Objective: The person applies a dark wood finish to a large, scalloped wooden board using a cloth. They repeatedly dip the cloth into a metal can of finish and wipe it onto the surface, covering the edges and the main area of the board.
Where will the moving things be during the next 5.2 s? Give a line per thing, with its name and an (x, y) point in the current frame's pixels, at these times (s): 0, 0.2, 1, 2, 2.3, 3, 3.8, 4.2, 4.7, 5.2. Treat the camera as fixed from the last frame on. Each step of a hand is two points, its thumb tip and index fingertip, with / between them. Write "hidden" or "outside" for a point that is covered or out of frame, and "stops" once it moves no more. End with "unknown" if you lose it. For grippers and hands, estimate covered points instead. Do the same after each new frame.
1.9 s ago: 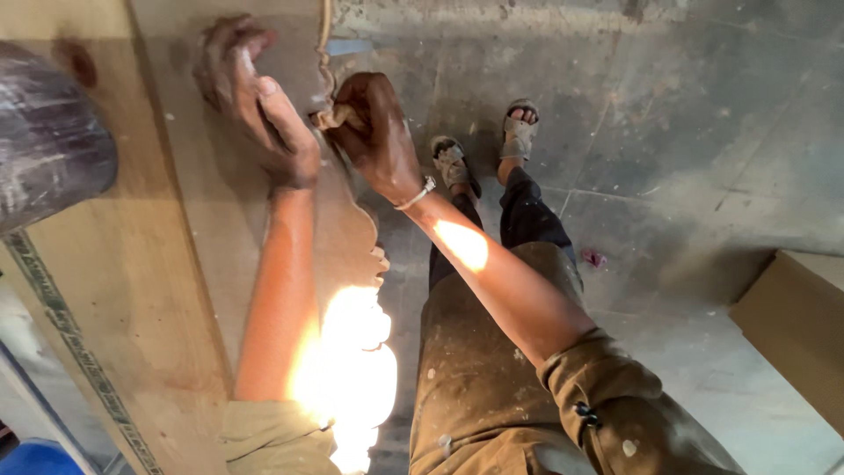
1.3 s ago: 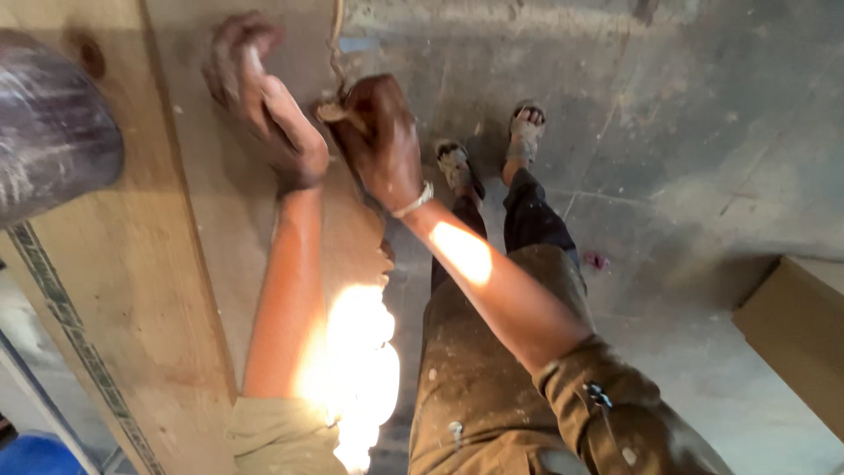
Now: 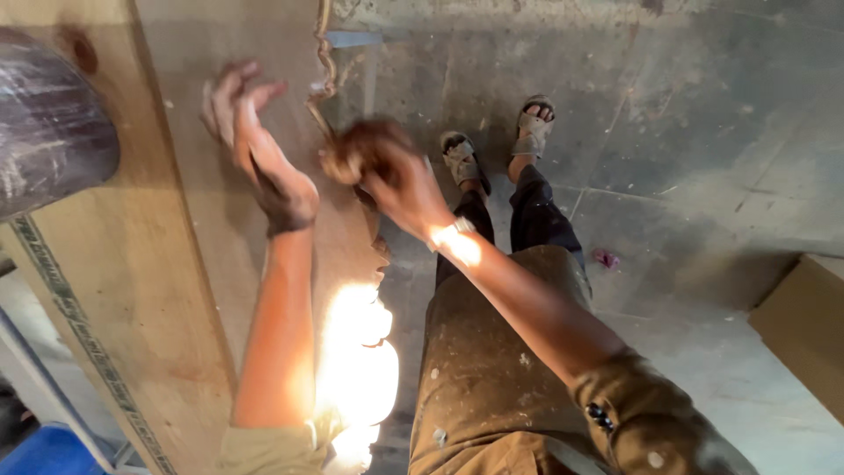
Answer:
orange-brown stained cloth: (342, 162) (325, 132) (390, 207) (390, 258) (411, 239) (390, 252) (404, 266) (398, 274) stops
left hand: (254, 130)/(278, 88) (274, 165)/(285, 121) (324, 182)/(288, 130) (324, 161)/(287, 118) (317, 156)/(282, 111) (316, 149)/(283, 108) (324, 147)/(291, 108) (334, 190)/(309, 157) (343, 255)/(325, 219) (350, 293)/(333, 257)
right hand: (369, 171)/(351, 151) (360, 167)/(341, 138) (405, 221)/(375, 190) (385, 252)/(385, 242) (405, 241)/(391, 221) (392, 258)/(390, 249) (404, 270)/(399, 254) (395, 276)/(395, 267) (393, 275)/(390, 267) (392, 278)/(390, 262)

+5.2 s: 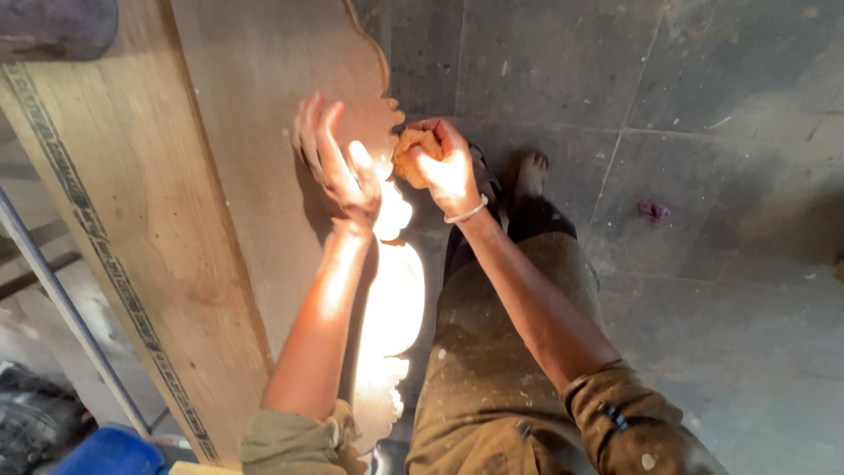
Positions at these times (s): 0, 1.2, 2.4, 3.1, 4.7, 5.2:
orange-brown stained cloth: (414, 156) (417, 191) (408, 202) (418, 203) hidden hidden
left hand: (359, 141)/(339, 108) (359, 150)/(336, 112) (357, 150)/(336, 111) (359, 151)/(341, 115) (355, 157)/(325, 117) (355, 160)/(324, 121)
right hand: (410, 153)/(407, 137) (408, 188)/(398, 174) (415, 208)/(405, 193) (428, 204)/(418, 192) unknown

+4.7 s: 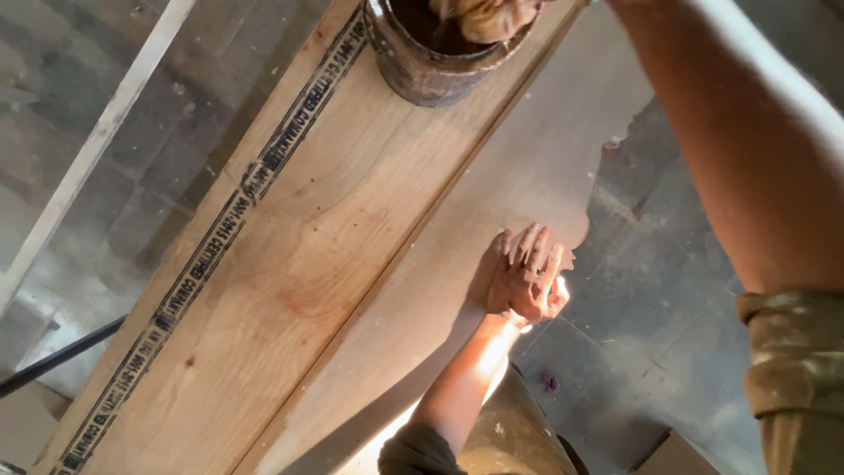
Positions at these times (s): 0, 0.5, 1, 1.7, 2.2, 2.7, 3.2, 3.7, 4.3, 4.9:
orange-brown stained cloth: hidden hidden (625, 268) (517, 340) (533, 335) (528, 354) (523, 356) (530, 365) (535, 364) (521, 348)
left hand: (557, 279)/(557, 247) (553, 280)/(554, 248) (497, 331)/(506, 308) (503, 327)/(508, 304) (504, 326)/(509, 299) (501, 330)/(505, 302) stops

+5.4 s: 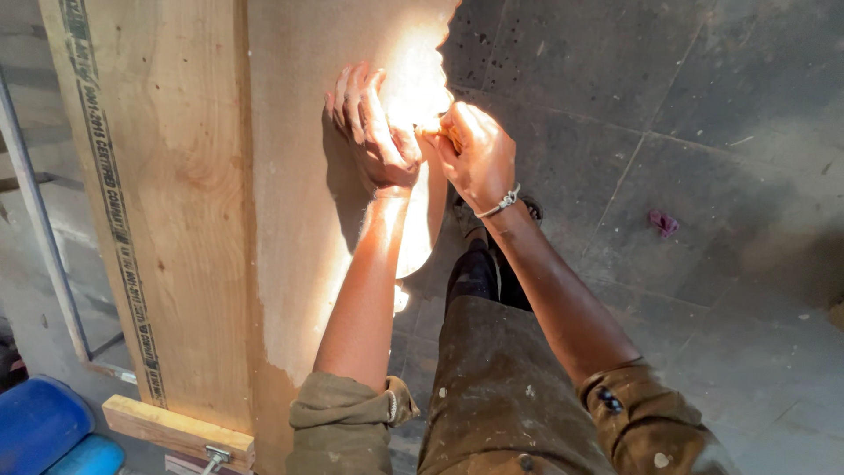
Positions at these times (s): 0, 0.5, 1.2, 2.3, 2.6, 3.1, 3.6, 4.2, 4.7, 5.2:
orange-brown stained cloth: (444, 133) (439, 148) (437, 135) (454, 195) (462, 187) (475, 269) (412, 295) (406, 293) (415, 298) (411, 309)
left hand: (396, 119)/(380, 76) (394, 123)/(382, 81) (396, 113)/(381, 71) (398, 110)/(384, 73) (391, 117)/(381, 83) (398, 224)/(395, 191) (376, 272)/(366, 244) (372, 281)/(371, 248) stops
right hand: (434, 135)/(451, 131) (432, 147)/(428, 137) (450, 140)/(450, 130) (457, 203)/(460, 188) (462, 201)/(461, 192) (484, 272)/(475, 244) (426, 290)/(421, 283) (421, 295)/(415, 289) (404, 291)/(409, 284) (404, 302)/(399, 292)

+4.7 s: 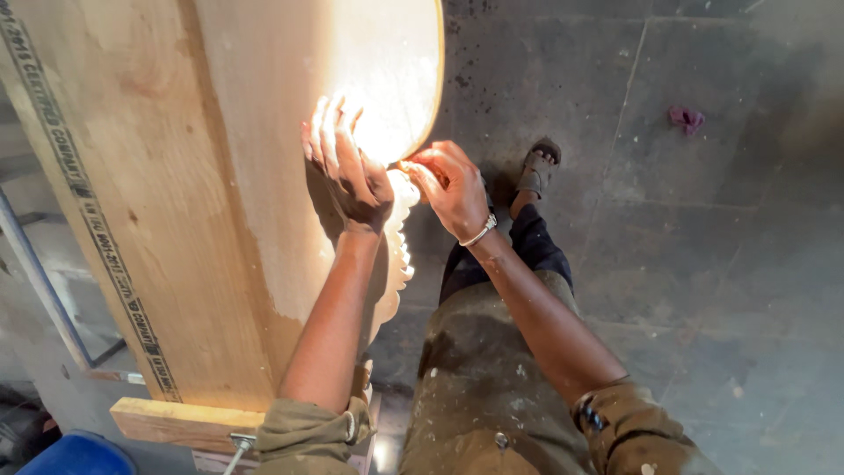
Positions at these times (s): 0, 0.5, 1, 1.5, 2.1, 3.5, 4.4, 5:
orange-brown stained cloth: (425, 174) (423, 182) (402, 183) (418, 176) (448, 170) (424, 217) (420, 249) (419, 253)
left hand: (365, 147)/(357, 109) (364, 143)/(358, 109) (363, 142)/(356, 104) (359, 142)/(350, 106) (355, 156)/(352, 116) (390, 206)/(369, 171) (380, 224)/(360, 182) (376, 225)/(363, 183)
right hand: (410, 168)/(414, 157) (412, 177)/(403, 163) (414, 177)/(394, 162) (413, 174)/(405, 167) (453, 161)/(440, 141) (420, 215)/(426, 208) (411, 244)/(414, 239) (425, 246)/(419, 229)

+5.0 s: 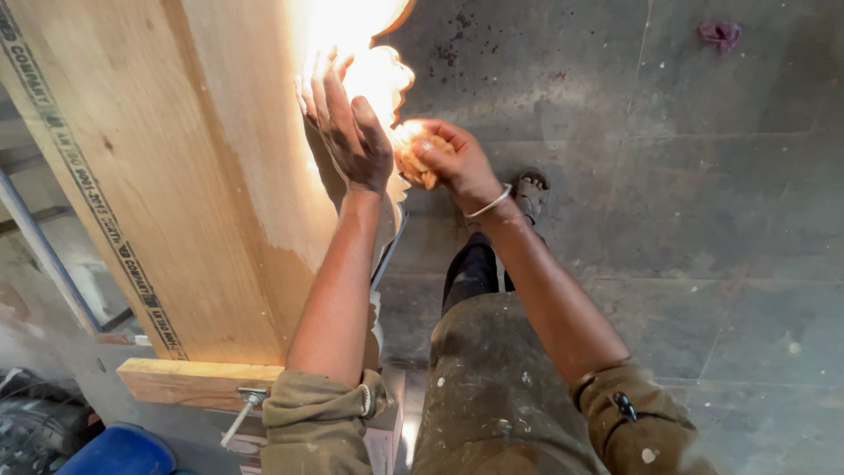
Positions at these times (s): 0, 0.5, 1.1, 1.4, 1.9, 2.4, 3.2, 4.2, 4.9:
orange-brown stained cloth: (419, 154) (411, 161) (420, 164) (423, 169) (417, 182) (430, 192) (429, 196) (414, 213) (407, 212)
left hand: (359, 95)/(343, 53) (363, 98)/(343, 54) (369, 182)/(358, 148) (376, 186)/(360, 154) (377, 189)/(361, 156) (374, 190)/(360, 158) (381, 187)/(362, 155) (373, 190)/(368, 159) (375, 193)/(370, 165)
right hand: (425, 143)/(417, 126) (418, 151)/(408, 135) (422, 165)/(421, 153) (418, 161)/(419, 150) (407, 180)/(414, 177) (426, 185)/(427, 168) (428, 192)/(425, 180) (418, 206)/(420, 189) (413, 212)/(416, 208)

